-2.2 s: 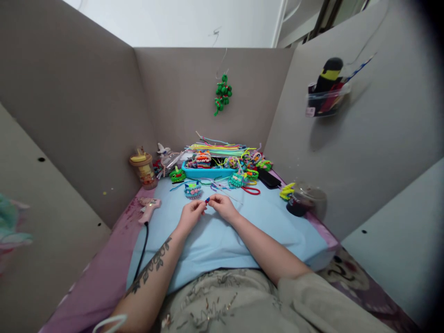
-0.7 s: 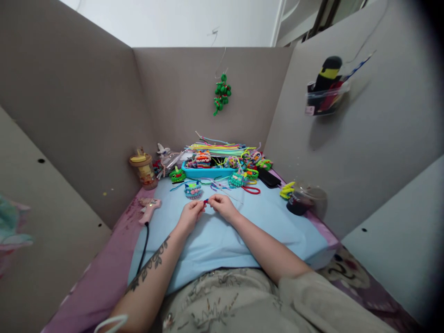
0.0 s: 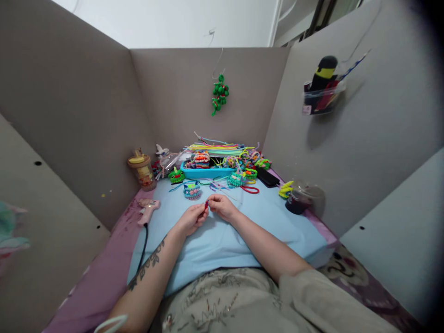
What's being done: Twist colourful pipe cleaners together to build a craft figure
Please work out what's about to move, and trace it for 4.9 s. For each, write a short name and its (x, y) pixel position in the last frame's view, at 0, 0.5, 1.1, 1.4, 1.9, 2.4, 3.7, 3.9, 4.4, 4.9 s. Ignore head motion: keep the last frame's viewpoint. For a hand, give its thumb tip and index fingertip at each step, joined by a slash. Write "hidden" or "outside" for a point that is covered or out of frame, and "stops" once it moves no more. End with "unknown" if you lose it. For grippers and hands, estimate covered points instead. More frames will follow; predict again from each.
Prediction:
left hand: (208, 204)/(207, 213) (206, 204)/(205, 204) (205, 202)/(205, 205) (204, 202)/(204, 209) (202, 200)/(203, 209) (202, 202)/(203, 209) (202, 202)/(205, 204) (204, 205)/(205, 207) (203, 204)/(205, 206) (205, 203)/(205, 210)

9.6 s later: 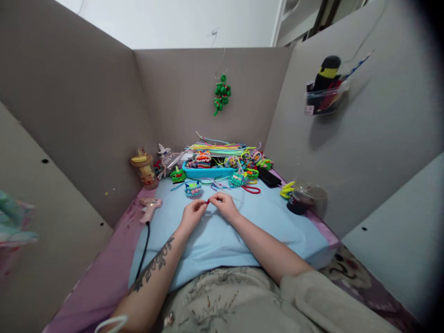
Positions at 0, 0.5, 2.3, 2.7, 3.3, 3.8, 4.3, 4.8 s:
small red pipe cleaner piece: (208, 202) (208, 203) (209, 204) (213, 197) (217, 195) stops
pink hot glue gun: (150, 207) (150, 207) (151, 205) (162, 196) (206, 214) stops
left hand: (207, 205)/(206, 204) (206, 205)/(206, 209) (152, 207)/(147, 210) (170, 204)/(168, 203) (203, 221)/(206, 215) (203, 221)/(204, 219) stops
right hand: (210, 199)/(209, 202) (210, 201)/(208, 202) (211, 201)/(210, 202) (215, 196)/(215, 197) (219, 195)/(220, 194) stops

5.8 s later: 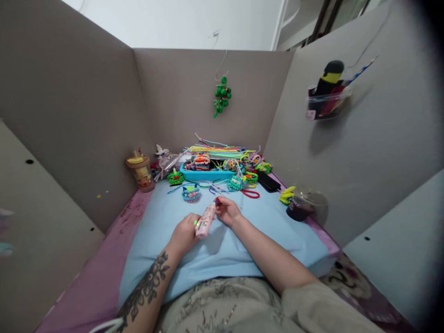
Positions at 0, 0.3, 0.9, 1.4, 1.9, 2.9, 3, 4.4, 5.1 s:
small red pipe cleaner piece: (217, 200) (217, 200) (215, 199) (217, 200) (214, 200) (204, 191) (199, 186) (192, 189) (193, 189)
pink hot glue gun: (205, 222) (205, 222) (206, 222) (207, 222) (205, 222) (124, 219) stops
left hand: (201, 226)/(202, 225) (201, 227)/(202, 224) (202, 228)/(204, 224) (202, 228)/(203, 224) (199, 229)/(203, 221) (162, 206)/(161, 199) (173, 197)/(173, 189) (189, 202)/(183, 191) (188, 203)/(183, 189)
right hand: (217, 200)/(219, 200) (217, 200)/(218, 200) (217, 199)/(219, 199) (218, 199)/(219, 200) (216, 199)/(218, 200) (207, 188)/(206, 191) (202, 183)/(201, 186) (192, 188)/(191, 190) (191, 188)/(190, 188)

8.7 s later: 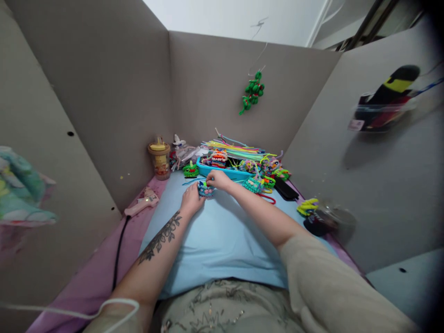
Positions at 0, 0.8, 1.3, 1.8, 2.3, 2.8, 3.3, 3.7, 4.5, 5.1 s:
small red pipe cleaner piece: (208, 184) (208, 184) (208, 184) (207, 184) (206, 179) (213, 170) (280, 142) (283, 163) hidden hidden
blue and pink pipe cleaner figure: (205, 190) (206, 190) (206, 189) (207, 189) (206, 185) (214, 179) (275, 151) (282, 169) (273, 166) (273, 166)
left hand: (204, 197)/(200, 183) (203, 197)/(199, 183) (187, 185)/(183, 174) (197, 193)/(198, 183) (200, 188)/(201, 182) (208, 186)/(208, 180) (218, 175)/(219, 172) (214, 178)/(215, 174) (216, 179)/(215, 175) (213, 176)/(212, 173)
right hand: (208, 183)/(206, 184) (213, 179)/(210, 176) (220, 190)/(216, 182) (216, 194)/(211, 186) (215, 183)/(213, 181) (224, 180)/(224, 176) (279, 156)/(282, 153) (287, 165)/(288, 166) unknown

